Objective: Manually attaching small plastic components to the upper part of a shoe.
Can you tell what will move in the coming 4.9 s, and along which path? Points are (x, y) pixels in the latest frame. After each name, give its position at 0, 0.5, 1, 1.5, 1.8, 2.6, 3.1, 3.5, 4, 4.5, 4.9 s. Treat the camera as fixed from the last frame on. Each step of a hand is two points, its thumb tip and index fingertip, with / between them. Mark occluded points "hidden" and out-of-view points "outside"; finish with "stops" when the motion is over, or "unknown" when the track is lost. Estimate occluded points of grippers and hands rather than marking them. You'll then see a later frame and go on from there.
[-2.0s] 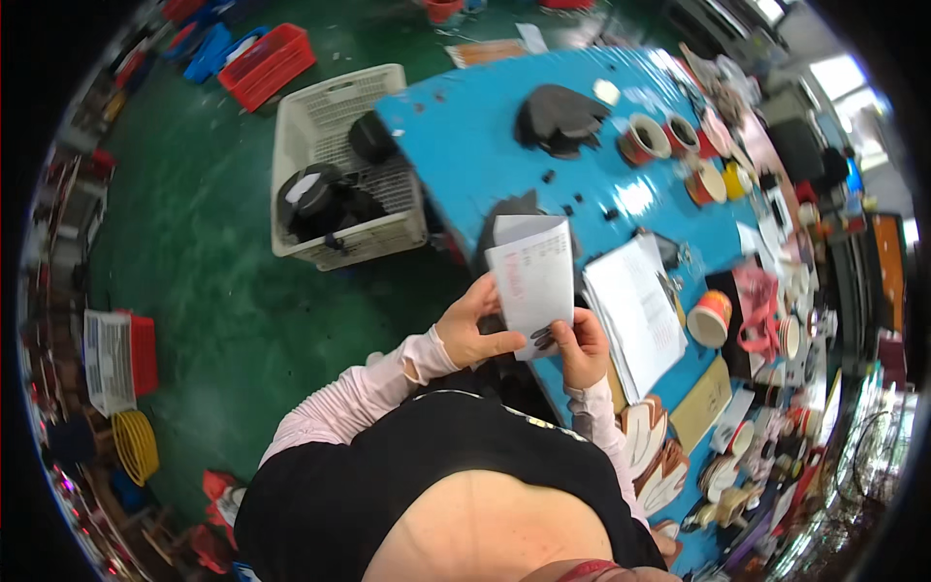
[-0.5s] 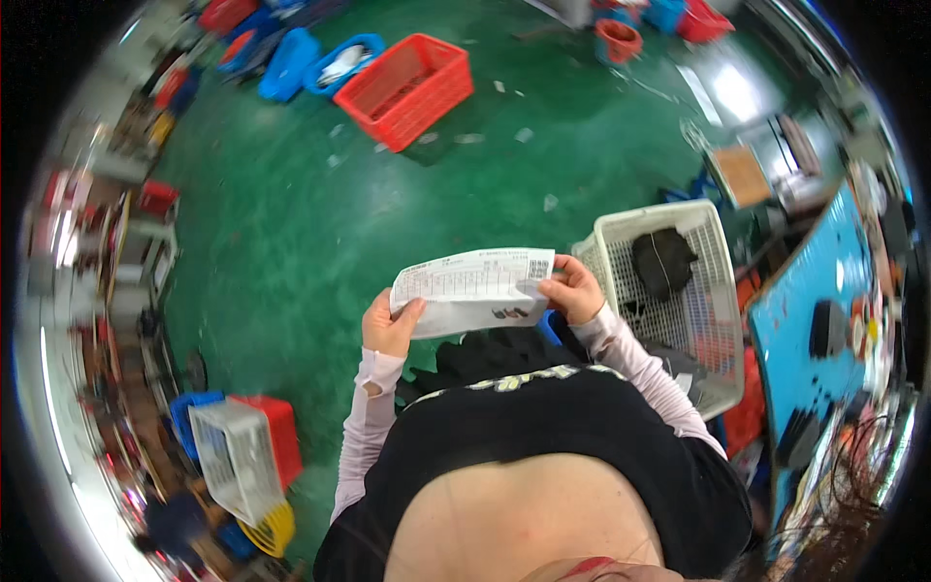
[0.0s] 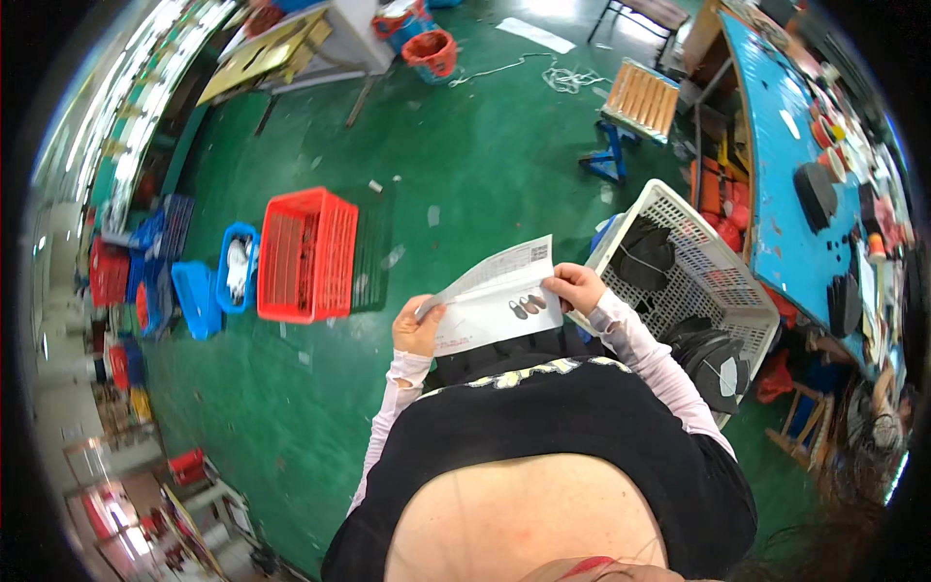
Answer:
white printed paper sheet: (495, 297) (683, 322) (641, 338) (605, 324) (605, 324) hidden hidden hidden hidden hidden hidden
left hand: (444, 309)/(437, 299) (365, 197)/(367, 205) (479, 93)/(475, 97) (540, 61)/(535, 63) (621, 87)/(628, 85) (719, 94)/(739, 92) (649, 93)/(638, 82) (636, 92)/(606, 72) (634, 124)/(630, 118) (690, 108)/(697, 113) (696, 120)/(699, 125)
right hand: (544, 283)/(542, 285) (656, 337)/(655, 334) (630, 348)/(624, 338) (563, 343)/(560, 338) (564, 331)/(562, 334) (712, 215)/(745, 224) (720, 220)/(756, 227) (723, 212)/(756, 224) (722, 195)/(754, 211) (747, 199)/(769, 215) (739, 193)/(763, 210)

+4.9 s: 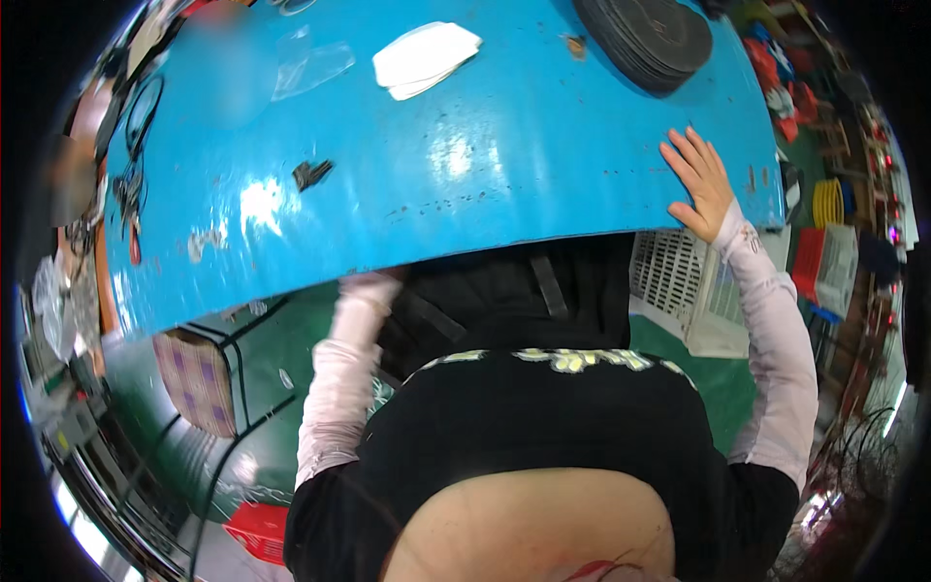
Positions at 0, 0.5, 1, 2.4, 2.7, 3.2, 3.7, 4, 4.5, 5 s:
stack of dark grey shoe uppers: (647, 35) (647, 35) (647, 35) (657, 127) (570, 113) (550, 129) (539, 130) (539, 128) (537, 84) (537, 84)
small bunch of black plastic strips: (320, 170) (320, 170) (320, 170) (320, 170) (320, 170) (320, 170) (376, 141) (425, 121) (536, 90) (563, 127)
left hand: (393, 241)/(386, 228) (429, 283)/(437, 258) (350, 327)/(336, 301) (576, 160)/(588, 84) (523, 184)/(450, 98) (506, 145)/(431, 96) (342, 194)/(331, 172) (320, 179)/(314, 173) (499, 106)/(506, 82) (552, 158)/(547, 119)
right hand: (663, 205)/(659, 141) (669, 206)/(668, 148) (510, 89)/(506, 55) (709, 204)/(750, 115) (666, 142)/(659, 63) (631, 112)/(616, 79) (619, 106)/(611, 71) (615, 105)/(621, 72) (623, 121)/(633, 85) (574, 139)/(579, 126)

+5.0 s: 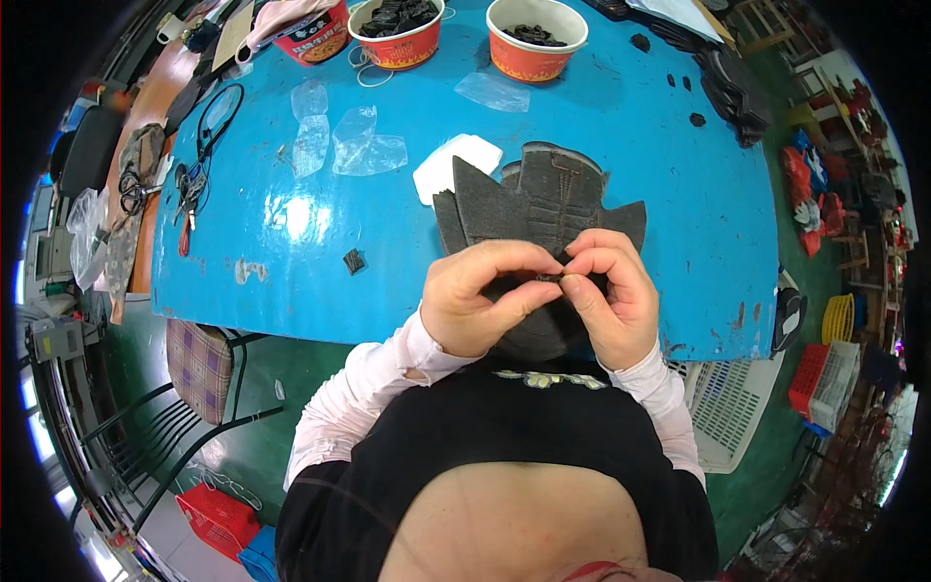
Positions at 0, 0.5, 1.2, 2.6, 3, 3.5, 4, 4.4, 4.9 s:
stack of dark grey shoe uppers: (544, 233) (544, 233) (547, 252) (540, 250) stops
left hand: (543, 296)/(545, 265) (535, 322)/(566, 311) (476, 183)/(488, 162) (518, 274)/(556, 233) (523, 267)/(553, 228) (542, 309)/(539, 289) (515, 297)/(530, 282) (505, 272)/(522, 255) (507, 266)/(531, 234)
right hand: (565, 283)/(573, 272) (558, 305)/(571, 297) (652, 241)/(652, 236) (584, 232)/(588, 224) (598, 245)/(583, 227) (549, 301)/(561, 287) (580, 281)/(588, 276) (557, 233)/(563, 227) (565, 235)/(560, 224)

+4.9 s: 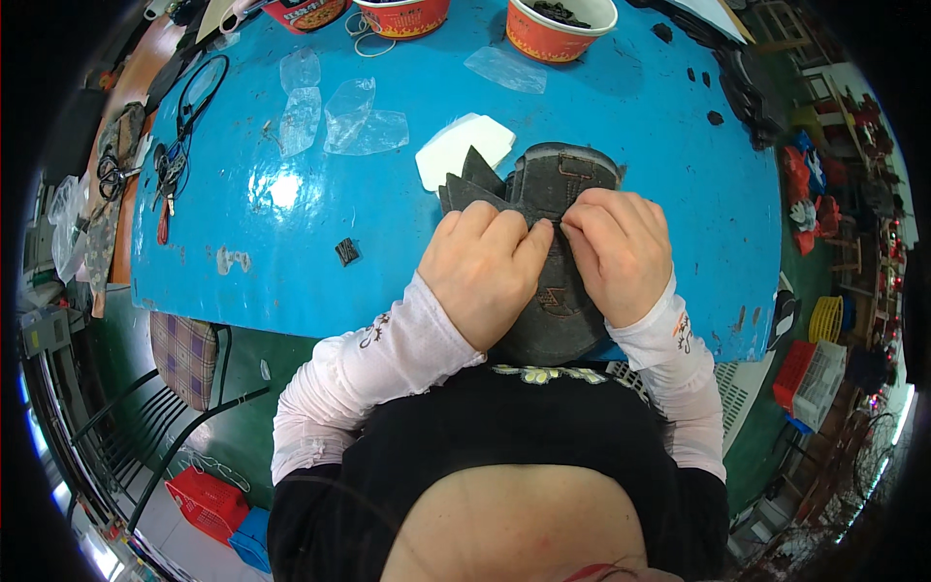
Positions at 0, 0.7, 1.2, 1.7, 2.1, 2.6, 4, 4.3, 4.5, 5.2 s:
left hand: (514, 260)/(543, 228) (509, 254)/(538, 220) (551, 325)/(559, 307) (560, 336)/(581, 325) (530, 292)/(555, 277) (538, 287)/(572, 253) (541, 345)/(576, 330) (500, 288)/(530, 273) (499, 288)/(534, 269) (507, 282)/(549, 250)
right hand: (578, 230)/(575, 219) (588, 236)/(572, 220) (560, 328)/(571, 314) (571, 332)/(583, 321) (608, 247)/(617, 245) (601, 250)/(609, 245) (565, 337)/(576, 330) (593, 258)/(599, 251) (587, 251)/(589, 245) (598, 262)/(583, 245)

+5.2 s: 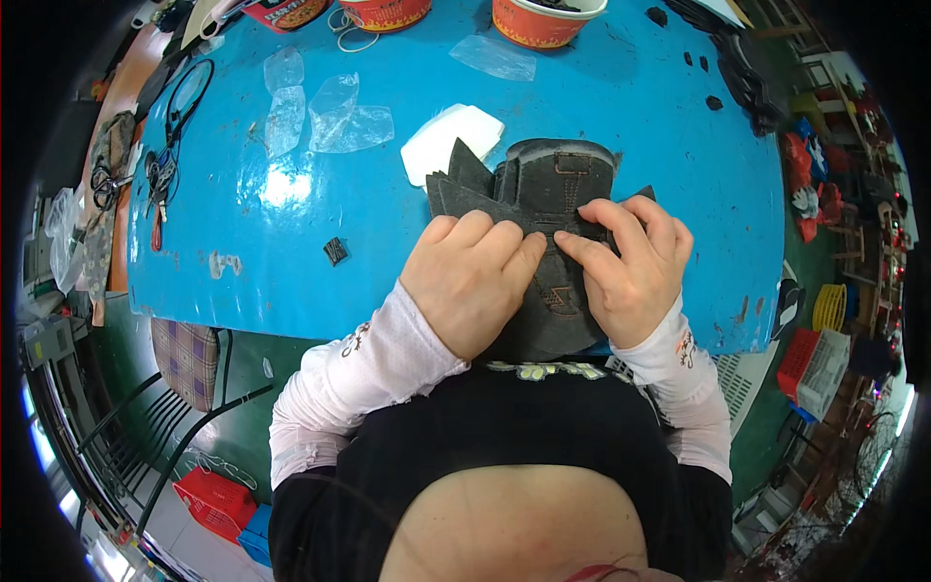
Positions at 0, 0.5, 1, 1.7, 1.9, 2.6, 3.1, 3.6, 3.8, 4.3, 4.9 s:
small square bunch of black plastic strips: (336, 250) (346, 248) (357, 245) (393, 221) (336, 221) (361, 216) (363, 215) (363, 220) (366, 220) (351, 228) (342, 211)
left hand: (496, 276)/(538, 242) (341, 204)/(352, 175) (350, 260)/(352, 238) (401, 242)/(385, 202) (350, 234)/(325, 210) (368, 233)/(341, 216) (378, 230)/(343, 202) (382, 236)/(355, 206) (386, 241)/(355, 209) (373, 236)/(357, 212) (371, 228)/(320, 193)
right hand: (590, 253)/(574, 236) (659, 249)/(650, 234) (657, 245)/(650, 229) (658, 163)/(662, 143) (663, 155)/(666, 138) (667, 163)/(667, 150) (664, 164)/(664, 151) (666, 167)/(667, 153) (665, 166)/(665, 153) (659, 157)/(660, 145) outside/(514, 0)

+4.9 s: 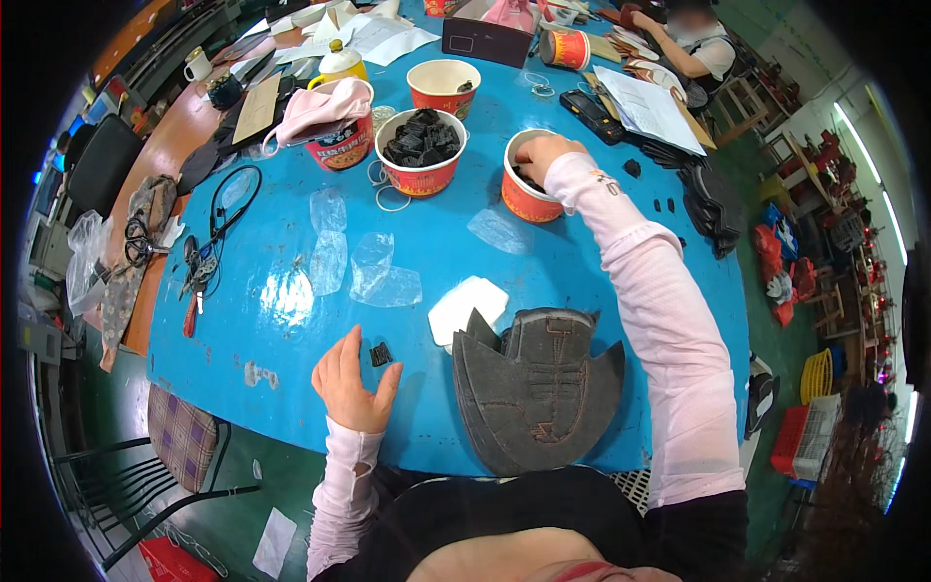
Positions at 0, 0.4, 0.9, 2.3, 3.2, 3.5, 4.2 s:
small clump of black plastic strips: hidden hidden hidden (549, 172) (575, 280) (656, 258) (570, 403)
small clump of black plastic strips: hidden hidden hidden hidden (534, 317) (556, 139) hidden
left hand: (394, 367)/(354, 330) (389, 366)/(357, 333) (381, 362)/(359, 333) (403, 361)/(389, 324) (509, 322)/(518, 297) (547, 153)/(540, 134) (553, 417)/(564, 397)
right hand: (528, 164)/(521, 162) (537, 156)/(541, 155) (567, 146)/(567, 153) (559, 174)/(550, 170) (591, 274)/(567, 272) (672, 265)/(653, 254) (575, 411)/(575, 393)

